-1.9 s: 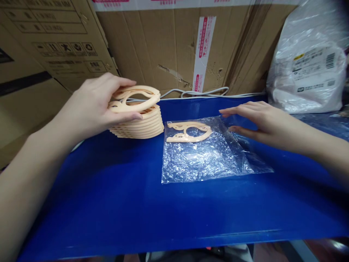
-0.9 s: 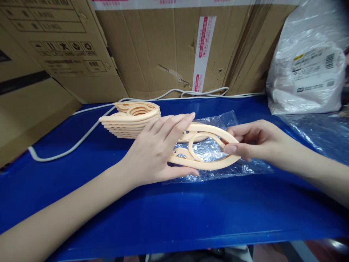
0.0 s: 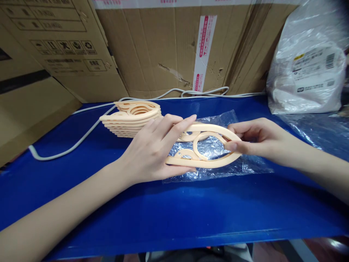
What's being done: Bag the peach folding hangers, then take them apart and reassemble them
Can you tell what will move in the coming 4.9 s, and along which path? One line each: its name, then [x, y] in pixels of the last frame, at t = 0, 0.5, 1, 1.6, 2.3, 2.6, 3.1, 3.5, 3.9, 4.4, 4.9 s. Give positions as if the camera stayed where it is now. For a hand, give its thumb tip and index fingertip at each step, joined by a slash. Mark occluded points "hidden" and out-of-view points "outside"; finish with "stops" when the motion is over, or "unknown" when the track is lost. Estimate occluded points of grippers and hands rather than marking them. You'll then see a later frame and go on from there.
peach folding hanger: [200, 146] [199, 146] [200, 148] [204, 149] [256, 132] [228, 149] [210, 155] [201, 156] [195, 157] stops
left hand: [193, 166]/[198, 119] [187, 158]/[198, 120] [195, 171]/[199, 121] [202, 172]/[200, 123] [189, 182]/[186, 132] [190, 182]/[187, 133] unknown
right hand: [223, 152]/[235, 154] [222, 153]/[235, 154] [223, 155]/[234, 154] [214, 176]/[199, 129] [264, 140]/[244, 115] [238, 162]/[218, 133] [233, 161]/[212, 127] [229, 157]/[207, 124] [224, 159]/[204, 127] [220, 141]/[207, 117] [223, 155]/[204, 124]

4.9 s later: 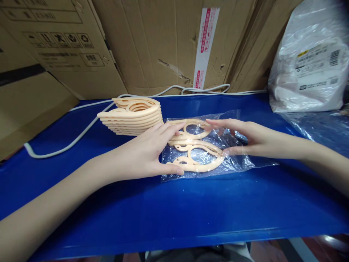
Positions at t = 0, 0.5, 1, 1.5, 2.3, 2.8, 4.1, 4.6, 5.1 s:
peach folding hanger: [131, 107] [131, 107] [131, 107] [133, 107] [133, 107] [172, 128] [206, 146] [260, 122] [250, 124]
left hand: [187, 174]/[189, 126] [187, 173]/[190, 127] [165, 120]/[156, 79] [145, 121]/[139, 98] [147, 116]/[139, 97] [183, 155]/[171, 102] [211, 172]/[200, 124] [198, 174]/[207, 155] [202, 182]/[211, 153]
right hand: [225, 154]/[206, 122] [221, 154]/[203, 123] [225, 137]/[213, 122] [221, 140]/[211, 107] [220, 142]/[206, 115] [237, 125]/[224, 106] [216, 172]/[204, 117] [261, 129]/[243, 102] [252, 137]/[234, 107]

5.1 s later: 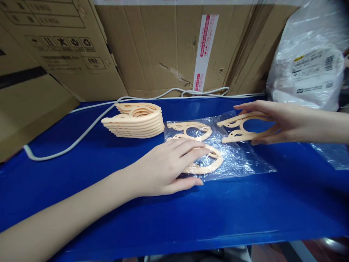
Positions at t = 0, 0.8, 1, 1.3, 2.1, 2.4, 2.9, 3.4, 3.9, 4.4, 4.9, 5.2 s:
peach folding hanger: [249, 127] [236, 128] [220, 133] [210, 134] [189, 132] [188, 132] [188, 132] [192, 135] stops
left hand: [203, 184]/[211, 156] [204, 194]/[216, 163] [204, 192]/[216, 165] [201, 186]/[213, 167] [199, 196]/[212, 176] [168, 150]/[155, 161] [158, 149]/[154, 154] [163, 146]/[164, 140] [163, 145]/[163, 145] [165, 150]/[164, 153] [169, 149]/[168, 154] [170, 150]/[166, 155]
right hand: [251, 140]/[234, 111] [238, 142]/[226, 106] [224, 148]/[213, 113] [224, 148]/[213, 114] [211, 140]/[208, 102] [211, 137]/[205, 100] [209, 133]/[204, 109] [218, 136]/[211, 116] [217, 138]/[210, 119] [216, 138]/[210, 119] [216, 139]/[210, 119] [219, 138]/[213, 116]

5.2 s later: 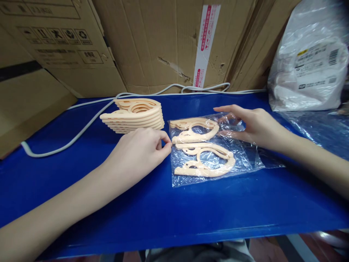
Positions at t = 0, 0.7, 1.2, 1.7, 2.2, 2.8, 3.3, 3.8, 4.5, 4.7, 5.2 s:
peach folding hanger: [204, 160] [201, 158] [198, 157] stops
peach folding hanger: [133, 108] [133, 108] [133, 108] [139, 108] [138, 107] [200, 155] [206, 147] [206, 140] [247, 115] [252, 124] [259, 138]
left hand: [170, 145]/[167, 150] [170, 146]/[160, 157] [149, 111]/[141, 87] [146, 116]/[143, 98] [146, 113]/[140, 99] [215, 187]/[199, 127] [203, 172]/[196, 119] [194, 160]/[190, 115] [190, 147]/[187, 123] [172, 146]/[160, 154] [160, 169]/[155, 175]
right hand: [220, 134]/[214, 111] [231, 157]/[212, 113] [228, 156]/[209, 116] [229, 142]/[218, 103] [230, 140]/[218, 105] [227, 148]/[214, 123] [230, 141]/[220, 124] [231, 134]/[223, 117] [237, 148]/[235, 89] unknown

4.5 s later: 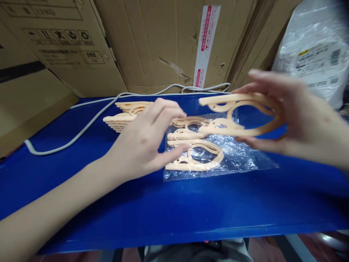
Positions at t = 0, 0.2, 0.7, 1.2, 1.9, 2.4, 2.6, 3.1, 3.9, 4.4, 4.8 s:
peach folding hanger: [242, 115] [247, 124] [255, 138] [229, 150] [206, 156] [201, 155] [199, 155] stops
left hand: [187, 146]/[184, 123] [170, 145]/[158, 153] [158, 168]/[153, 173] [160, 170]/[153, 174] [161, 170]/[153, 174] [172, 179]/[157, 175] [177, 174]/[158, 175] [172, 173]/[156, 175] [170, 180]/[155, 180] [168, 181]/[152, 180] [166, 126]/[137, 138]

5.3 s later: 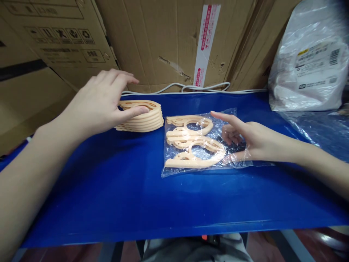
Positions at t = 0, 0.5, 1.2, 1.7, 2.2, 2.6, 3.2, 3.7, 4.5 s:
peach folding hanger: [137, 108] [138, 109] [139, 109] [145, 106] [189, 140] [196, 130] stops
left hand: [147, 107]/[136, 83] [149, 118]/[140, 94] [145, 120]/[139, 104] [157, 126]/[146, 93] [199, 160]/[191, 116] [179, 141]/[193, 109] [190, 151]/[192, 109] [193, 154]/[197, 111] [189, 151]/[202, 109]
right hand: [225, 160]/[210, 114] [224, 158]/[208, 117] [232, 133]/[230, 92] [240, 122]/[240, 85] [220, 160]/[199, 149] [227, 134]/[213, 129] [227, 134]/[214, 132] [228, 134]/[215, 131] [227, 135]/[215, 126]

